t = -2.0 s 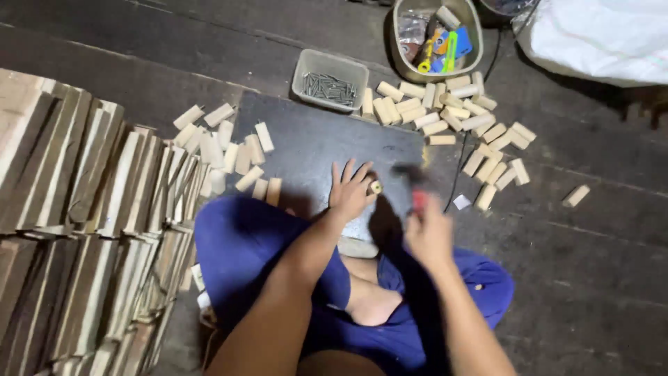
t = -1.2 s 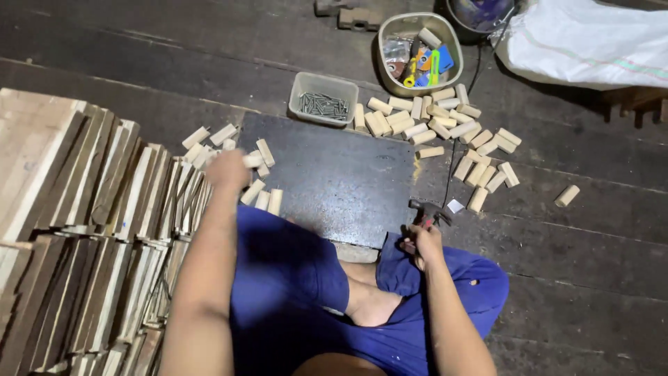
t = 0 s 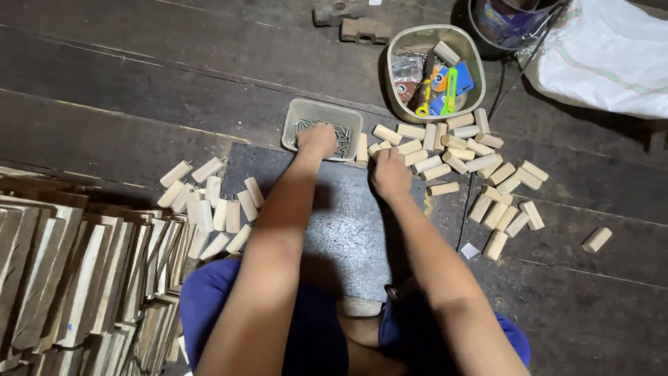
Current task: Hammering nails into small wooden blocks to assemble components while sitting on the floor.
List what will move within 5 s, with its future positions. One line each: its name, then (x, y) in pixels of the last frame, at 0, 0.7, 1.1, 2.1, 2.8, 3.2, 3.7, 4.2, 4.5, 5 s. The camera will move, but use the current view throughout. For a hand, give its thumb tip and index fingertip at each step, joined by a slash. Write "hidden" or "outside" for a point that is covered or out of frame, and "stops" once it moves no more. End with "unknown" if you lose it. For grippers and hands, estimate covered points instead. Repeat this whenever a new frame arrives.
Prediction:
small wooden block: (377, 151) (382, 159) (406, 170) (373, 249) (377, 238) (369, 239) (372, 240) (366, 231) stops
steel nail: hidden hidden (305, 162) (342, 210) (350, 214) (356, 223) (353, 218) (355, 223) stops
left hand: (329, 143)/(326, 146) (324, 141)/(325, 138) (298, 167)/(299, 149) (343, 214)/(343, 186) (359, 215)/(364, 208) (361, 224)/(370, 219) (356, 222)/(363, 216) (359, 227)/(367, 219) stops
right hand: (377, 166)/(383, 159) (382, 175)/(389, 157) (393, 183)/(404, 165) (367, 252)/(380, 232) (357, 234)/(375, 225) (353, 231)/(375, 229) (350, 240)/(366, 227) (352, 230)/(368, 225) stops

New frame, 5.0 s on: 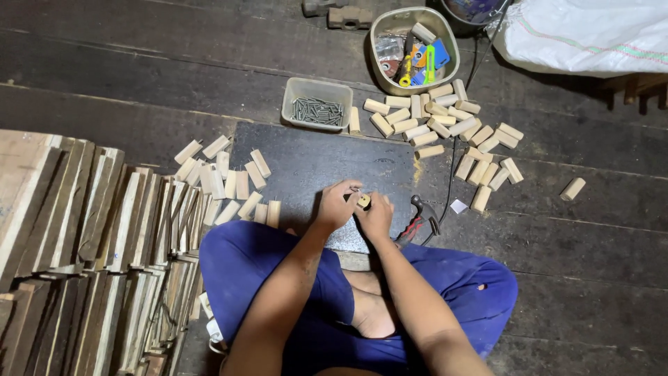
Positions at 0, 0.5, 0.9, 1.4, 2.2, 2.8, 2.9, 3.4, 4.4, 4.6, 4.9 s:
left hand: (359, 194)/(362, 185) (362, 195)/(363, 187) (368, 197)/(374, 192) (364, 197)/(370, 190) (361, 197)/(366, 192) (366, 195)/(368, 190) (368, 195)/(371, 191) (369, 195)/(365, 202) (367, 199)/(364, 187) (366, 198)/(360, 190) (364, 196)/(357, 188)
right hand: (351, 204)/(365, 201) (355, 201)/(365, 203) (357, 203)/(364, 204) (358, 200)/(365, 204) (360, 200)/(366, 203) (360, 200)/(366, 201) (359, 202)/(365, 201) (357, 203)/(365, 202) (359, 200)/(365, 199) (359, 206)/(371, 199) (400, 224)/(428, 222)

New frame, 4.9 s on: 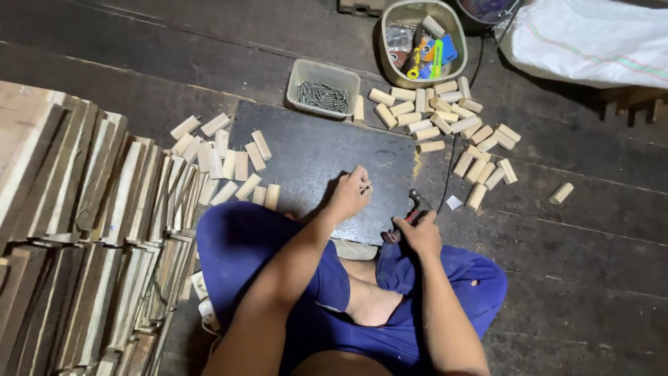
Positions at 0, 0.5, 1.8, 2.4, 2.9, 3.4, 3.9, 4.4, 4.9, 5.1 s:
claw hammer with red and black handle: (415, 214) (414, 202) (406, 224) (399, 220) (384, 207) (379, 209) (379, 209) (378, 205) (381, 208) (394, 209)
small wooden block: (366, 189) (362, 190) (366, 190) (358, 199) (362, 201) (360, 202) (359, 206) (359, 202) stops
left hand: (369, 190)/(362, 181) (366, 192)/(359, 180) (376, 196)/(371, 187) (363, 200)/(370, 192) (361, 204)/(367, 198) (356, 206)/(364, 201) (359, 202)/(360, 198) (359, 201)/(356, 203) (364, 207)/(360, 208) (365, 204)/(368, 199)
right hand: (399, 220)/(426, 219) (402, 217)/(419, 197) (396, 244)/(411, 220) (389, 239)/(403, 214) (378, 229)/(385, 200) (379, 236)/(381, 206) (382, 234)/(386, 207) (380, 231)/(382, 207) (383, 233)/(387, 214) (392, 239)/(398, 212)

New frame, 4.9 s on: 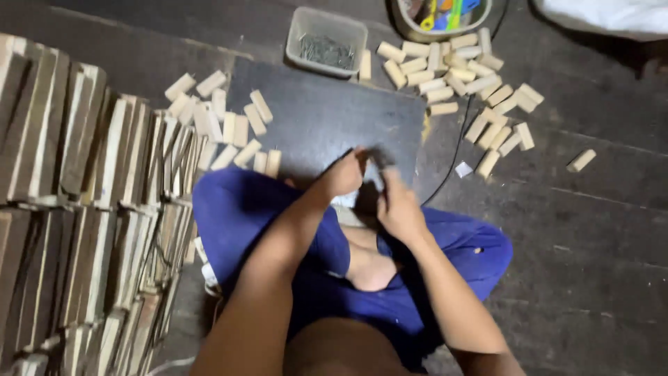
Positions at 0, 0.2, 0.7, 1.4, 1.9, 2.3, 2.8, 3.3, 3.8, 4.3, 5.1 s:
claw hammer with red and black handle: (384, 170) (397, 171) (401, 187) (403, 169) (402, 164) (392, 162) (394, 162) (394, 167) (395, 167) (412, 175) (399, 164)
left hand: (365, 167)/(361, 167) (366, 163)/(370, 158) (369, 164)/(366, 154) (370, 159)/(378, 143) (373, 161)/(377, 148) (370, 164)/(366, 159) (368, 164)/(367, 158) (369, 168)/(372, 157) (369, 168)/(368, 159) (371, 164)/(370, 141) (363, 159)/(364, 153)
right hand: (384, 196)/(389, 176) (394, 204)/(402, 175) (391, 213)/(406, 183) (392, 194)/(409, 166) (391, 188)/(405, 160) (387, 187)/(396, 160) (390, 189)/(399, 172) (392, 190)/(399, 174) (391, 193)/(397, 180) (398, 199)/(408, 181) (393, 186)/(397, 177)

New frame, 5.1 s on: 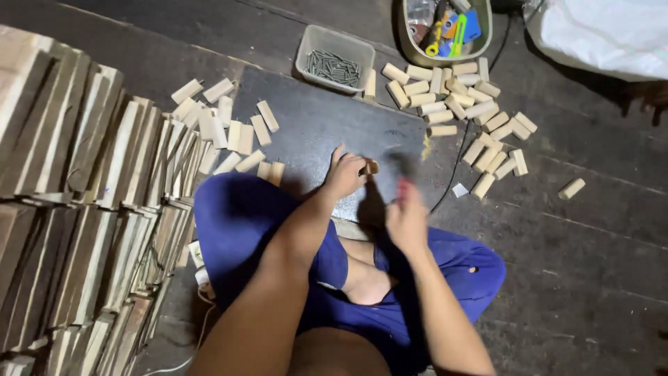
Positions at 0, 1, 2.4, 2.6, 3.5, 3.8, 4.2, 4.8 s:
claw hammer with red and black handle: (403, 181) (405, 184) (438, 206) (438, 206) (438, 206) (438, 206) (430, 198) (430, 196)
small wooden block: (371, 167) (364, 175) hidden (245, 147) stops
small wooden block: (443, 131) (443, 131) (444, 126) (451, 139) (387, 176) (381, 173) stops
steel nail: hidden hidden hidden hidden (368, 106) (375, 153) (377, 162) (379, 167)
left hand: (366, 173)/(367, 167) (370, 173)/(365, 163) (301, 100)/(304, 90) (342, 86)/(344, 84) (366, 111)/(369, 106) (382, 154)/(384, 147) (382, 160)/(383, 159) (384, 165)/(381, 167)
right hand: (396, 202)/(401, 193) (400, 200)/(405, 201) (439, 133)/(450, 134) (443, 146)/(456, 140) (370, 183)/(387, 175) (376, 191)/(397, 166) (413, 208)/(433, 197) (413, 206)/(428, 201)

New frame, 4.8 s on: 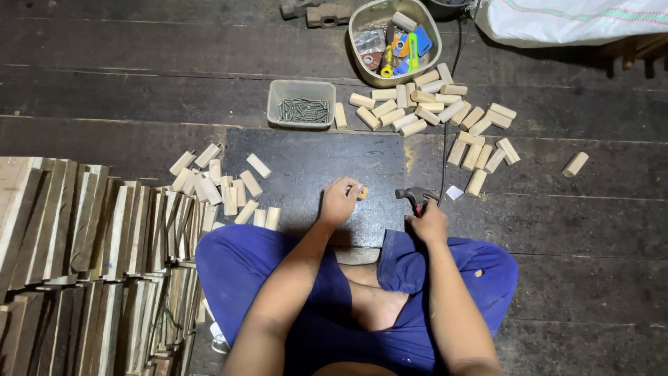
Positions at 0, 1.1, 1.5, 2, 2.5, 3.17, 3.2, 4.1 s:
claw hammer with red and black handle: (420, 205) (419, 205) (410, 197) (383, 195) (378, 203) stops
left hand: (361, 186)/(360, 189) (367, 193)/(361, 191) (369, 194)/(364, 191) (363, 193)/(362, 191) (360, 188)/(364, 188) (360, 192)/(359, 195) (361, 192)/(361, 194) (364, 200)/(364, 187)
right hand: (408, 218)/(423, 209) (409, 217)/(422, 209) (401, 209)/(409, 201) (384, 222)/(389, 192) (381, 226)/(385, 197) (381, 227)/(380, 198) (382, 227)/(382, 198) (387, 227)/(384, 197)

